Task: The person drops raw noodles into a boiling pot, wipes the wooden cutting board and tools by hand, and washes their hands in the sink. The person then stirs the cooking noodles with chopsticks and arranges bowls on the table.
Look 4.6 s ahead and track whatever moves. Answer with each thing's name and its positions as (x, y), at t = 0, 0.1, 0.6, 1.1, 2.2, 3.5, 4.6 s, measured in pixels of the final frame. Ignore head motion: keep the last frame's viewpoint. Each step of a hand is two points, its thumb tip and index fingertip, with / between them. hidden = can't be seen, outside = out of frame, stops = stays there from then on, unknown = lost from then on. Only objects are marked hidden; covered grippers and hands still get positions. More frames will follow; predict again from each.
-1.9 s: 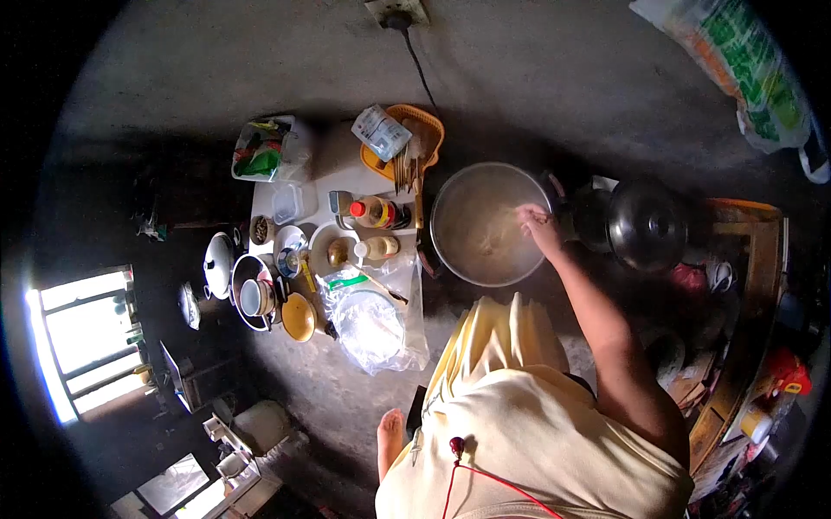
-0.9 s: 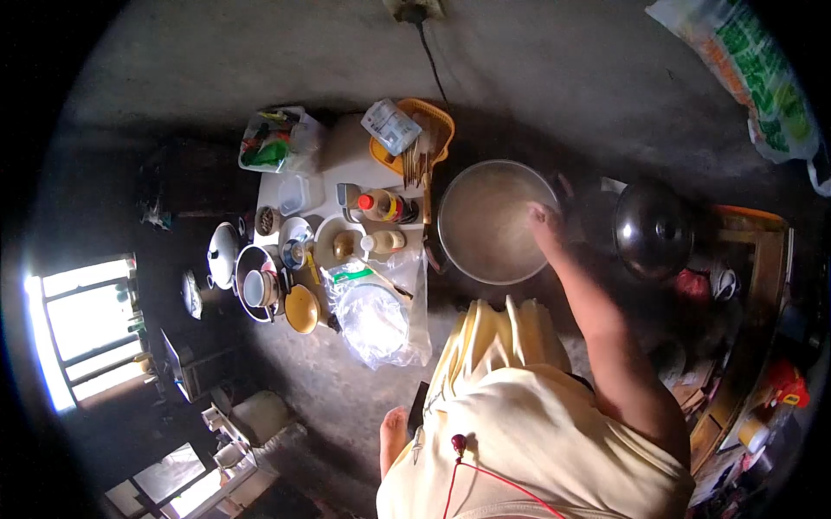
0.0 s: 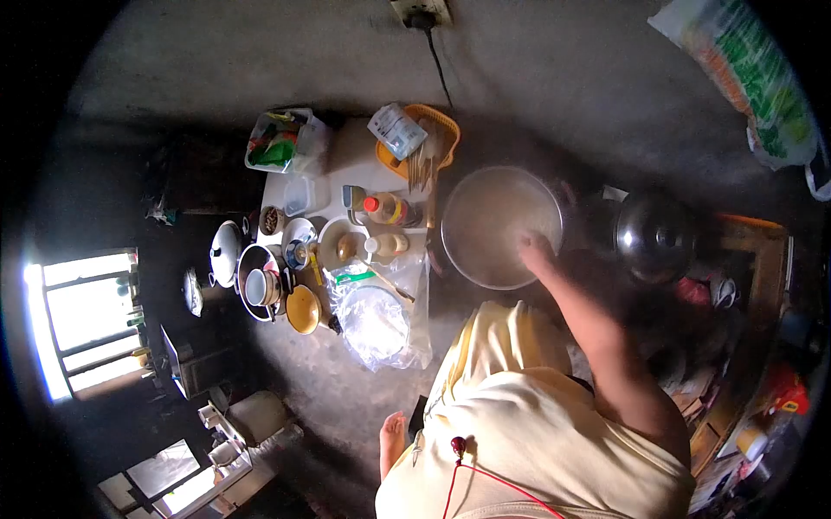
wooden chopsticks: (522, 239) (512, 252) (575, 250) (684, 237) (584, 231) (345, 332) hidden
domed steel pot lid: (654, 237) (654, 237) (654, 237) (658, 240) (574, 239) (512, 232) (512, 232)
left hand: (402, 420)/(402, 414) (404, 418)/(405, 412) (402, 404)/(401, 399) (414, 405)/(412, 402) (416, 415)/(415, 410) (399, 460)/(401, 455) outside
right hand: (523, 235)/(523, 229) (518, 245)/(517, 242) (585, 235)/(578, 236) (681, 235)/(685, 235) (580, 240)/(598, 226) (380, 351)/(370, 352) (307, 444)/(321, 452)

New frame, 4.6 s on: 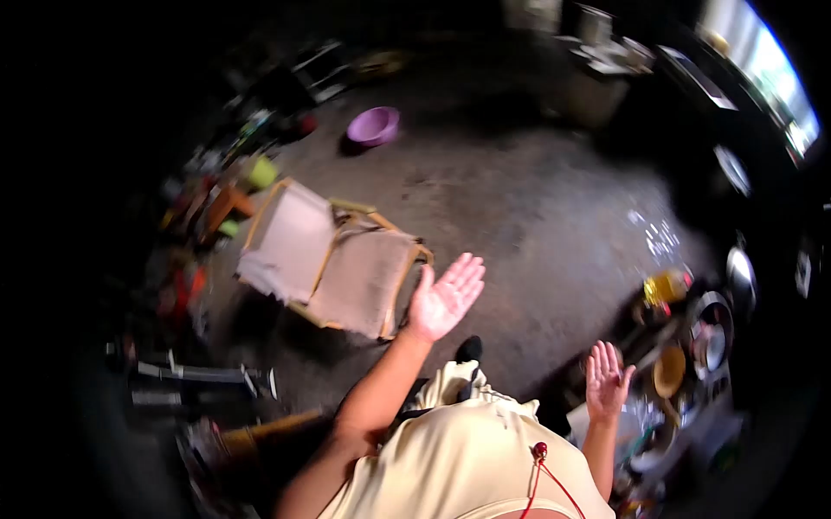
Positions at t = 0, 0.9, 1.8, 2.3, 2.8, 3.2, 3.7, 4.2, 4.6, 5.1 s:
black cleaver: hidden hidden (202, 463) (202, 463) (202, 463) (202, 463) (196, 460) (210, 465) (228, 460) (231, 463)
left hand: (430, 265)/(469, 256) (334, 323)/(338, 306) (293, 479)/(288, 472) (265, 476)/(261, 469) (247, 469)/(244, 465) (216, 479)/(216, 477) (190, 466)/(192, 462) (195, 450)/(195, 447) (210, 441)/(207, 435) (213, 445)/(212, 437)
right hand: (636, 364)/(611, 345) (504, 166)/(489, 176) (293, 322)/(290, 324) (218, 350)/(222, 351) (182, 411)/(185, 413) (182, 436)/(180, 442) (184, 440)/(183, 446) (185, 448)/(187, 455) (206, 460)/(208, 471) (188, 467)/(186, 473)

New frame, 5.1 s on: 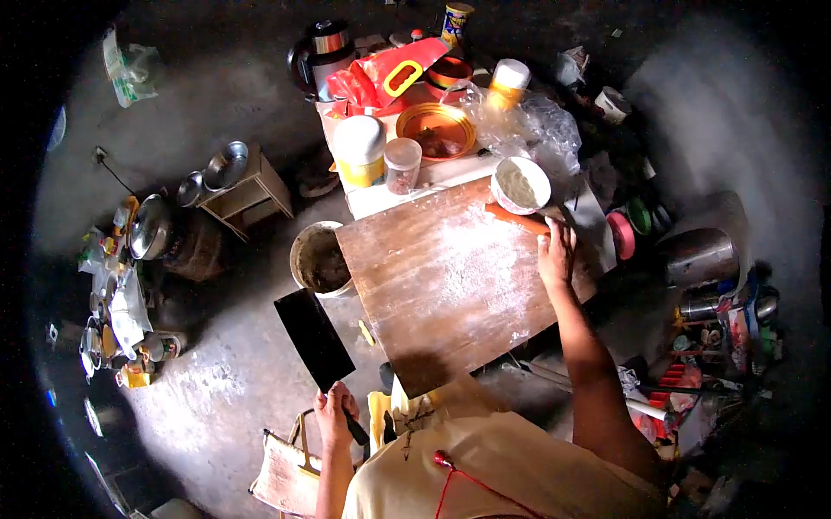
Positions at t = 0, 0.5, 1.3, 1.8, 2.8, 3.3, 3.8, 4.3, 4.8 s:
black cleaver: (317, 344) (327, 349) (318, 386) (319, 386) (344, 379) (345, 361) (448, 273) (518, 235) (510, 239)
wooden rolling pin: (525, 222) (563, 246) (554, 238) (557, 258) stops
left hand: (336, 384)/(340, 399) (356, 382)/(367, 396) (355, 415)/(368, 422) (356, 417)/(365, 424) (371, 413)/(377, 423) (374, 402)/(380, 412) (466, 331)/(460, 320) (445, 342)/(435, 319) (432, 352)/(399, 322)
right hand: (542, 238)/(548, 221) (575, 267)/(581, 255) (549, 241)/(548, 225) (481, 250)/(480, 217) (458, 300)/(446, 268) (454, 250)/(458, 221) (446, 320)/(459, 308) (538, 264)/(538, 247) (531, 265)/(529, 250)

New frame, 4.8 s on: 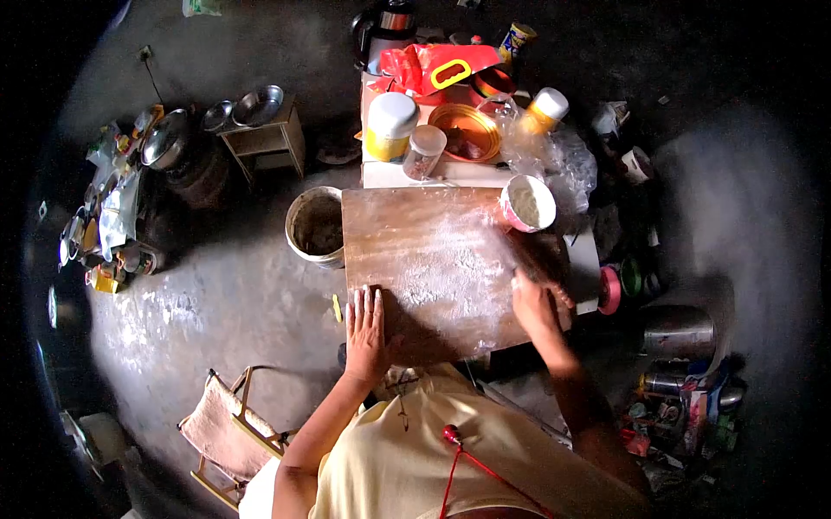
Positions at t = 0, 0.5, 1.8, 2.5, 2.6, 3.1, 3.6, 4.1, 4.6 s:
black cleaver: (504, 249) (485, 218) (486, 265) (452, 253) (439, 277) (484, 227) (480, 229) (480, 272) (515, 304)
wooden rolling pin: (544, 275) (544, 275) (466, 333) (347, 320) (341, 312) (372, 252) (400, 215) (439, 214) (445, 220)
left hand: (398, 332)/(376, 292) (399, 331)/(378, 290) (427, 369)/(420, 347) (334, 363)/(325, 354) (329, 357)/(321, 347) (347, 291)/(340, 284) (374, 242)/(365, 233) (418, 225)/(419, 207) (399, 263)/(410, 241)
right hand: (516, 279)/(519, 265) (501, 260)/(501, 244) (519, 284)/(519, 274) (494, 271)/(491, 266) (487, 280)/(481, 270) (505, 267)/(504, 261) (501, 267)/(502, 254) (503, 314)/(504, 299) (514, 328)/(516, 341)

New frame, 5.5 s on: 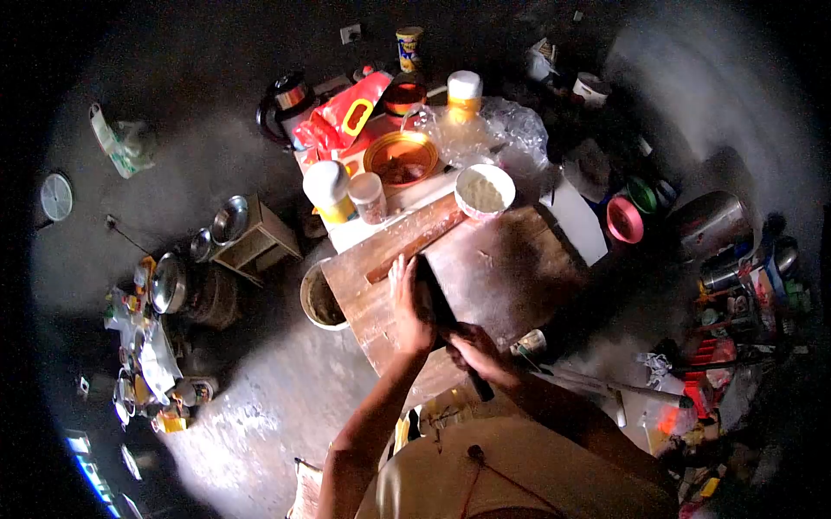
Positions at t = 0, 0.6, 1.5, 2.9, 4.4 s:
black cleaver: (435, 298) (519, 194) (519, 262) (437, 329) (524, 262)
left hand: (423, 285)/(415, 260) (527, 219)/(530, 190) (459, 223)/(459, 191) (412, 349)/(384, 326) (411, 251)/(406, 242)
right hand: (448, 333)/(451, 340) (537, 213)/(539, 222) (557, 282)/(558, 268) (454, 358)/(463, 365) (553, 289)/(553, 271)

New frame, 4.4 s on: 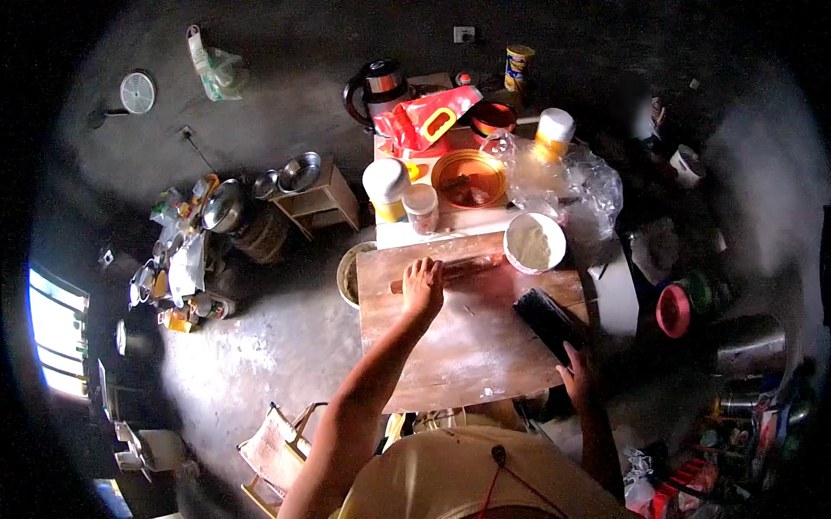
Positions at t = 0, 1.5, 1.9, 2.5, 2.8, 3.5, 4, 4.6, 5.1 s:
wooden rolling pin: (449, 272) (351, 395) (355, 398) (387, 349) (432, 318) (448, 316) stops
pink and white flour bowl: (534, 244) (580, 204) (591, 224) stops
left hand: (440, 276)/(439, 265) (368, 405)/(361, 409) (371, 404)/(366, 407) (394, 371)/(384, 368) (433, 347)/(425, 323) (445, 345)/(431, 325) (358, 363)/(357, 352) (208, 429)/(213, 414) (173, 388)/(177, 374)
right hand: (559, 366)/(567, 348) (590, 216)/(580, 228) (598, 234)/(590, 242) (575, 308)/(575, 303) (554, 341)/(559, 329) (547, 359)/(560, 350) (522, 359)/(526, 351) (280, 321)/(261, 323) (207, 263)/(196, 272)

